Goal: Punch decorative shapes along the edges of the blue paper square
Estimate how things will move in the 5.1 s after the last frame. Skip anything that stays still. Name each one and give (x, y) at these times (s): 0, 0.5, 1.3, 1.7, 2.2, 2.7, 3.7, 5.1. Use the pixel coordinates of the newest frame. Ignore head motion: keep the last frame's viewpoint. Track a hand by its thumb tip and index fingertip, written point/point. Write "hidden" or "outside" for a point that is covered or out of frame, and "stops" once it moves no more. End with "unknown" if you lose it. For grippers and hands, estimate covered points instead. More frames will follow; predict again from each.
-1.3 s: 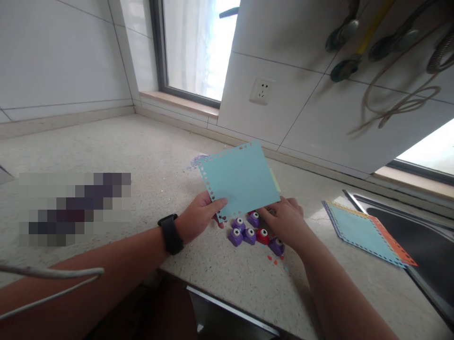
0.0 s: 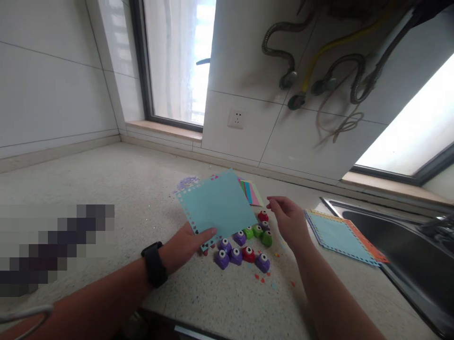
light blue paper square: (216, 207) (210, 203) (205, 199) (197, 202) (192, 204) (193, 205) (209, 201) (209, 202)
red craft punch: (263, 216) (265, 214) (279, 197) (291, 208) (277, 234) (266, 233) (244, 220) (220, 230)
left hand: (217, 228)/(214, 236) (215, 224)/(213, 229) (215, 224)/(212, 231) (214, 223)/(209, 229) (213, 223)/(206, 230) (215, 224)/(208, 234) (213, 224)/(210, 227) (216, 226)/(220, 224)
right hand: (270, 200)/(267, 199) (262, 214)/(265, 219) (279, 197)/(275, 196) (274, 215)/(281, 202) (252, 246)/(270, 230) (246, 243)/(259, 227) (241, 214)/(238, 225) (222, 226)/(223, 236)

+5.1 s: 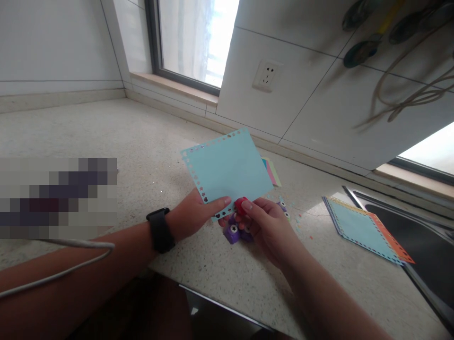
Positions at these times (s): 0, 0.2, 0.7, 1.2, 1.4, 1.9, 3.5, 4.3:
red craft punch: (242, 205) (241, 206) (241, 207) (241, 208) (240, 208) (241, 209) (268, 193) (265, 202)
right hand: (241, 201)/(240, 212) (241, 202)/(240, 212) (240, 201)/(239, 211) (239, 202)/(237, 210) (240, 202)/(237, 212) (239, 202)/(237, 211) (266, 188)/(265, 191) unknown

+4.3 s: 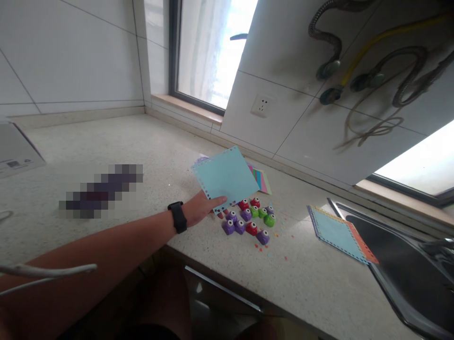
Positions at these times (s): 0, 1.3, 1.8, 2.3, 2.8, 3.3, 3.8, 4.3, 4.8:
light blue paper square: (226, 178) (229, 181) (231, 182) (234, 186) (240, 191) (253, 182) (256, 182) (262, 180) (254, 185)
left hand: (230, 198)/(231, 197) (230, 203)/(232, 200) (230, 203)/(232, 202) (230, 206)/(232, 204) (230, 202)/(231, 206) (230, 205)/(238, 207) (230, 208)/(238, 206) (227, 203)/(234, 203) (223, 192)/(226, 195)

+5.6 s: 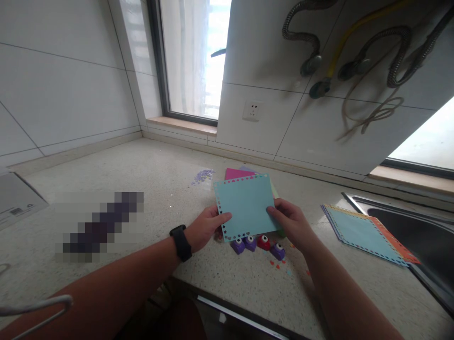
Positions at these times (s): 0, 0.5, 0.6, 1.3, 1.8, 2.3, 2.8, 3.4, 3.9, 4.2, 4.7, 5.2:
light blue paper square: (247, 207) (236, 201) (230, 196) (217, 186) (217, 184) (218, 185) (224, 188) (224, 192) (220, 192) (220, 194) (220, 194) (226, 195)
purple craft punch: (241, 233) (241, 233) (241, 233) (241, 233) (241, 233) (241, 233) (240, 226) (286, 193) (287, 206) (287, 208) (278, 209) (268, 209)
left hand: (232, 214)/(230, 219) (234, 216)/(228, 224) (231, 211)/(227, 214) (225, 200)/(220, 198) (224, 200)/(220, 197) (225, 200)/(221, 197) (229, 205)/(225, 207) (231, 211)/(225, 210) (230, 209)/(223, 205) (231, 212)/(223, 206) (232, 212)/(224, 208) (233, 214)/(228, 209)
right hand: (268, 209)/(268, 211) (289, 196)/(284, 202) (288, 200)/(289, 209) (261, 218)/(258, 208) (247, 226)/(242, 213) (247, 231)/(240, 221) (241, 234)/(242, 224) (289, 198)/(290, 191) (283, 216)/(291, 202) (281, 218)/(289, 205) (275, 218)/(278, 204) (266, 209)/(266, 214)

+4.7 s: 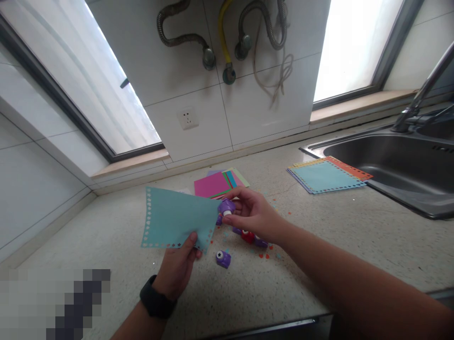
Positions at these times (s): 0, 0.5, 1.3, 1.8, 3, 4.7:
light blue paper square: (179, 220) (185, 217) (188, 216) (187, 216) (187, 218) (185, 210)
purple craft punch: (227, 209) (223, 211) (217, 222) (216, 224) (217, 225) (229, 233)
left hand: (197, 233)/(192, 231) (199, 234)/(195, 230) (201, 233)/(201, 226) (200, 234)/(201, 233) (202, 235)/(204, 238) (192, 230)/(195, 225)
right hand: (222, 222)/(226, 203) (219, 214)/(224, 217) (211, 221)/(218, 227) (208, 223)/(218, 229) (208, 225)/(218, 230) (220, 240)/(223, 238)

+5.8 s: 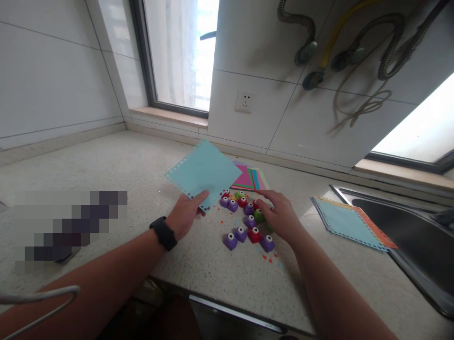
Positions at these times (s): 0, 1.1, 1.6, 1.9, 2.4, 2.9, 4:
light blue paper square: (204, 173) hidden (233, 197) (230, 221) (226, 211) (232, 211) (228, 216)
purple craft punch: (233, 205) (258, 208) (274, 213) (275, 226) (283, 200) (309, 196) (306, 204)
right hand: (260, 201)/(255, 193) (250, 211)/(248, 191) (262, 216)/(253, 207) (265, 233)/(252, 224) (272, 201)/(269, 192) (287, 212)/(293, 187) (286, 219)/(288, 193)

